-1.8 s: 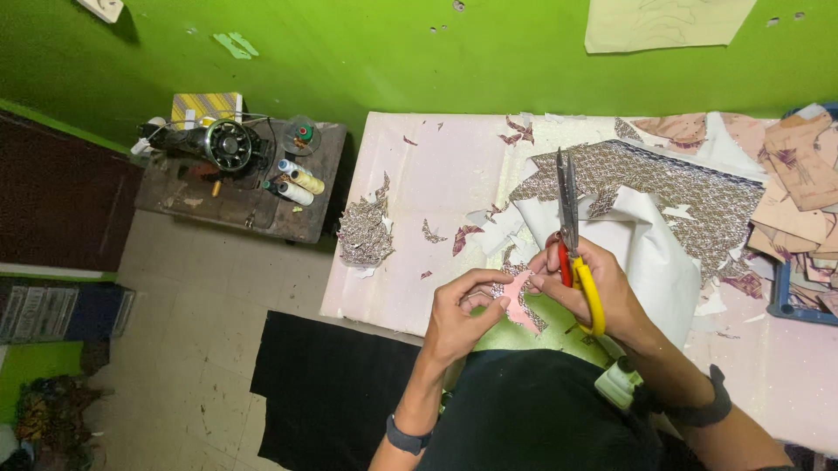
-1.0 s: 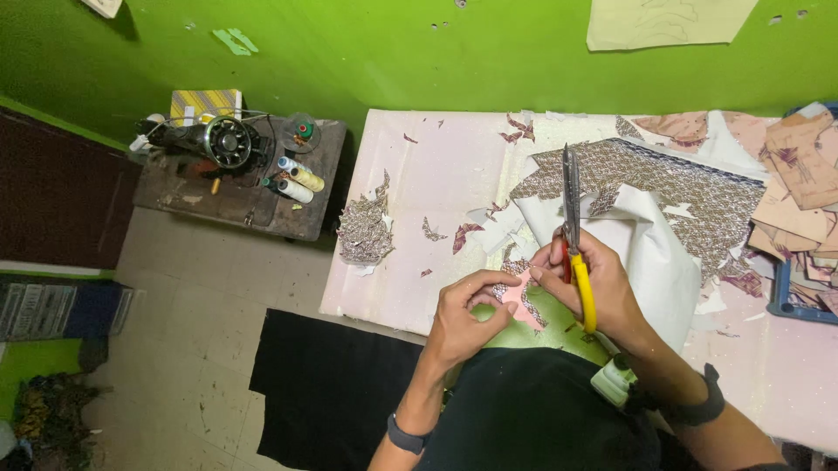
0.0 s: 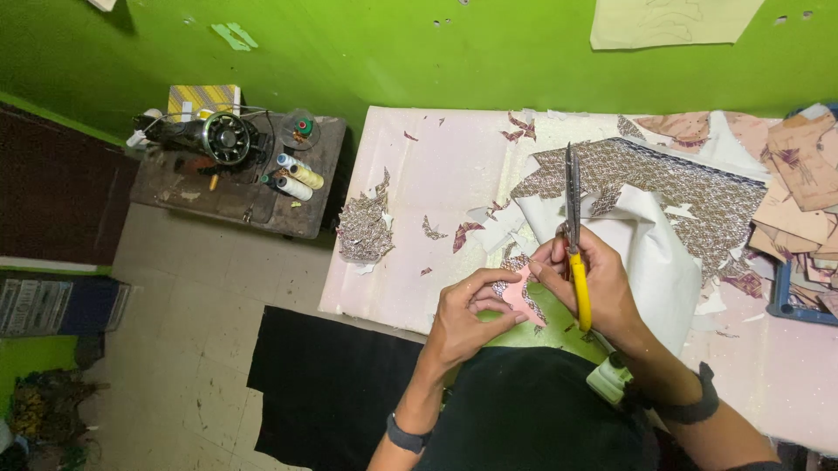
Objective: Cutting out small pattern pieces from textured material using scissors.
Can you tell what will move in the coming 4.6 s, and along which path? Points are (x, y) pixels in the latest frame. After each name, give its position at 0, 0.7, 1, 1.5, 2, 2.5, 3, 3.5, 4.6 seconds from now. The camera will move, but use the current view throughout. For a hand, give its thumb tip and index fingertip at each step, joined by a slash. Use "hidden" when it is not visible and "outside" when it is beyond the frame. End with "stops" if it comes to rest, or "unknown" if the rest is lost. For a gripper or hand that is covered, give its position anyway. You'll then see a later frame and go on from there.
scissors with red and yellow handles: (574, 241) (575, 243) (552, 264) (565, 287) (579, 347) (571, 343) (566, 340) stops
pink pattern template: (517, 296) (504, 284) (497, 280) (496, 278) (499, 280) (499, 283) (500, 283) (498, 283) (506, 289)
small brown patterned fabric piece: (522, 298) (498, 271) (490, 267) (488, 267) (490, 266) (492, 267) (493, 266) (491, 265) (496, 268)
left hand: (523, 317)/(519, 276) (513, 306)/(502, 266) (509, 300)/(492, 262) (503, 292)/(488, 263) (502, 293)/(490, 264) (500, 297)/(492, 267) (504, 297)/(496, 268) (501, 299)/(492, 268) (510, 303)/(498, 270)
right hand: (534, 266)/(557, 263) (533, 273)/(553, 271) (526, 299)/(541, 292) (544, 319)/(571, 307) (575, 368)/(587, 362) (564, 363)/(578, 356) (561, 361)/(575, 352) (557, 360)/(585, 357) (562, 369)/(566, 344)

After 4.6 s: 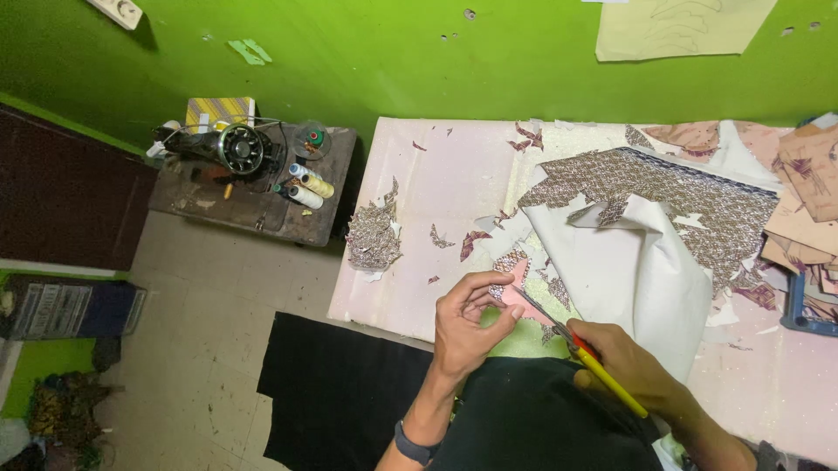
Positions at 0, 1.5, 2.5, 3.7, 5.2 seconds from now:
scissors with red and yellow handles: (572, 341) (609, 379) (597, 378) (589, 373) (581, 299)
pink pattern template: (515, 294) (502, 335) (506, 339) (510, 338) (523, 284)
small brown patterned fabric piece: (505, 273) (513, 329) (518, 330) (522, 330) (520, 275)
left hand: (519, 308)/(507, 275) (479, 341)/(523, 331) (489, 343)/(530, 338) (484, 349)/(534, 336) (531, 297)/(515, 270)
right hand: (572, 375)/(576, 350) (621, 410)/(598, 360) (611, 414)/(589, 381) (594, 414)/(604, 385) (549, 315)/(562, 307)

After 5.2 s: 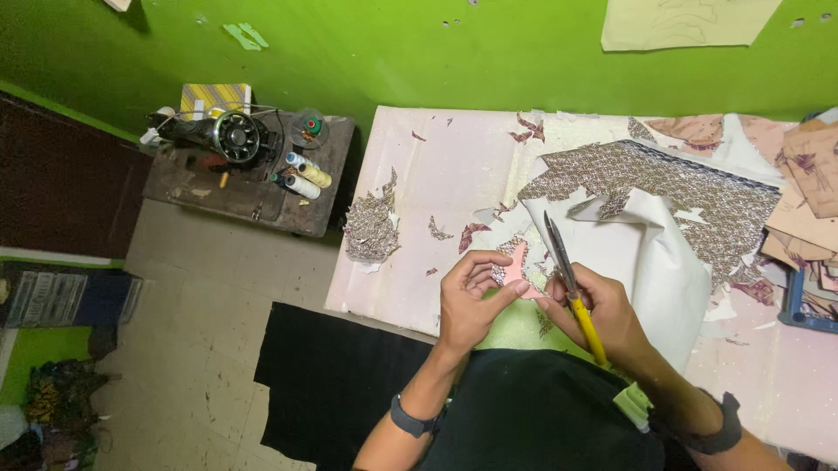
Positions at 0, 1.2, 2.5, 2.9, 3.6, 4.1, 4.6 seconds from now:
scissors with red and yellow handles: (572, 289) (561, 282) (586, 330) (578, 327) (563, 325) stops
pink pattern template: (515, 273) (506, 284) (463, 284) (469, 286) (483, 295) (485, 297) (493, 300)
small brown patterned fabric piece: (512, 264) (516, 269) (495, 264) (501, 268) (513, 279) (512, 285) (521, 286)
left hand: (523, 287)/(507, 260) (519, 285)/(508, 252) (494, 270)/(490, 272) (503, 278)/(497, 280) (516, 293)/(513, 286) (519, 293)/(515, 288) (525, 293)/(524, 285)
right hand: (540, 304)/(553, 297) (540, 289)/(549, 280) (575, 364)/(608, 344) (563, 362)/(593, 328) (547, 357)/(581, 332) (541, 353)/(567, 336) (544, 353)/(564, 328)

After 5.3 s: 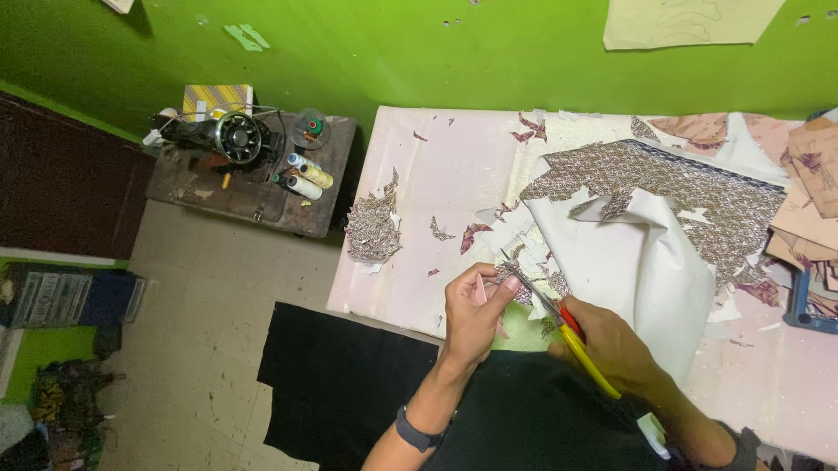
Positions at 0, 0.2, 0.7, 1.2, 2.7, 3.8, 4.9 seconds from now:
scissors with red and yellow handles: (559, 319) (561, 317) (590, 285) (617, 253) (612, 253) (610, 253) (621, 257)
pink pattern template: (483, 292) (486, 292) (482, 284) (474, 280) (530, 295) (537, 301) (545, 286)
small brown patterned fabric piece: (516, 283) (515, 281) (526, 280) (554, 270) (529, 270) (526, 273) (549, 300)
left hand: (516, 280)/(515, 275) (517, 280)/(518, 276) (513, 273)/(506, 277) (477, 257)/(499, 252) (507, 270)/(496, 230) (504, 266)/(510, 260) (537, 303)/(544, 269)
right hand: (541, 346)/(559, 317) (544, 346)/(568, 330) (556, 327)/(576, 306) (566, 284)/(584, 274) (556, 288)/(574, 279) (558, 283)/(578, 274) (565, 273)/(587, 262)

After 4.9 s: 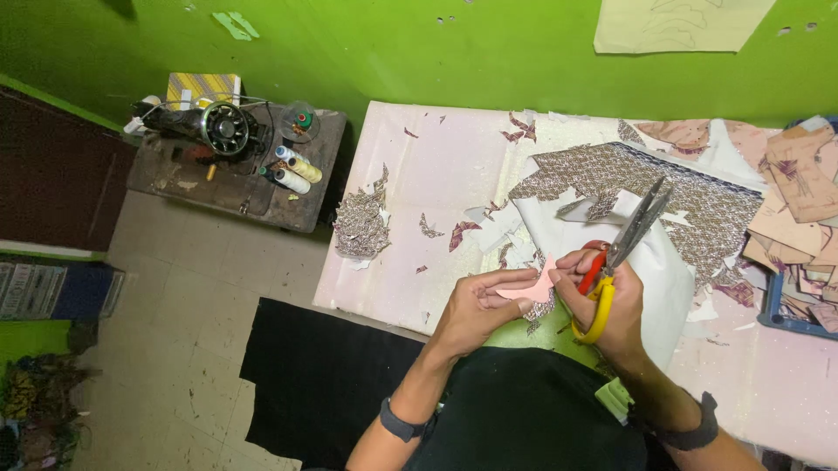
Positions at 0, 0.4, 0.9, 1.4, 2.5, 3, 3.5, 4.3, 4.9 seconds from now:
scissors with red and yellow handles: (610, 263) (603, 263) (610, 258) (601, 263) (595, 258) (588, 261) (588, 260) (585, 265) (580, 268)
small brown patterned fabric piece: (540, 304) (541, 312) (544, 313) (543, 313) (539, 308) (542, 313) (535, 297) (534, 291) (532, 283)
left hand: (528, 306)/(535, 273) (529, 323)/(536, 275) (527, 327)/(538, 277) (529, 328)/(539, 276) (521, 293)/(533, 272) (537, 314)/(536, 301) (531, 298)/(526, 285) (530, 295)/(527, 286) (528, 294)/(525, 276)
right hand: (556, 277)/(577, 267) (553, 281)/(574, 275) (560, 281)/(580, 272) (555, 281)/(574, 277) (551, 286)/(572, 281) (545, 292)/(566, 282) (544, 291)/(564, 286) (543, 284)/(563, 281) (539, 292)/(560, 288)

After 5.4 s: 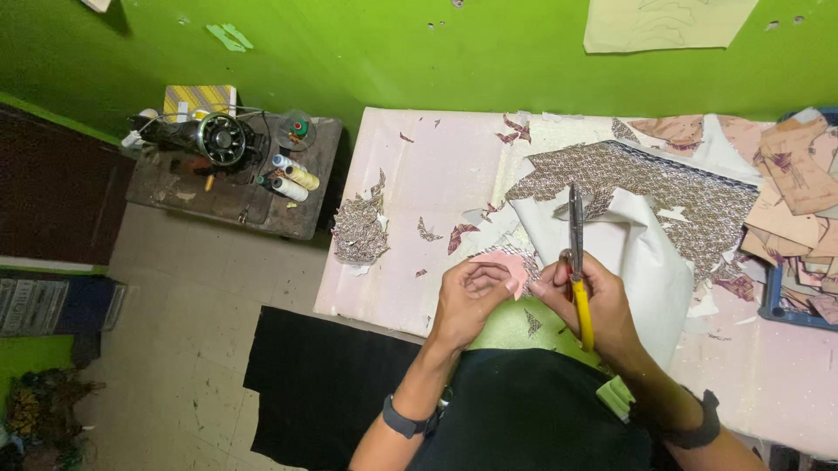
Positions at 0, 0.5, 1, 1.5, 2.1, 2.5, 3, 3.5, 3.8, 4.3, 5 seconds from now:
scissors with red and yellow handles: (577, 268) (574, 290) (548, 308) (554, 306) (555, 298) (556, 297) (558, 296) (556, 293) (557, 290) (560, 288) (563, 286)
pink pattern template: (509, 266) (470, 235) (431, 218) (480, 219) (498, 221) (499, 221) (501, 222) (502, 222) (505, 222) (510, 221) (517, 224)
small brown patterned fabric piece: (516, 260) (477, 227) (435, 204) (486, 205) (505, 208) (506, 208) (507, 207) (507, 207) stops
left hand: (513, 283)/(508, 271) (477, 253)/(471, 237) (449, 237)/(440, 215) (497, 236)/(491, 217) (513, 240)/(509, 220) (516, 241)/(509, 220) (514, 243)/(506, 221) (517, 242)/(509, 223) (521, 243)/(511, 223) (523, 243)/(515, 221) (531, 247)/(524, 229)
right hand: (535, 289)/(555, 286) (554, 303)/(562, 300) (533, 326)/(533, 310) (540, 318)/(538, 305) (537, 309)/(543, 305) (541, 308)/(543, 309) (555, 315)/(551, 316) (550, 310)/(548, 309) (543, 304)/(547, 302) (549, 308)/(549, 301) (557, 306)/(550, 305)

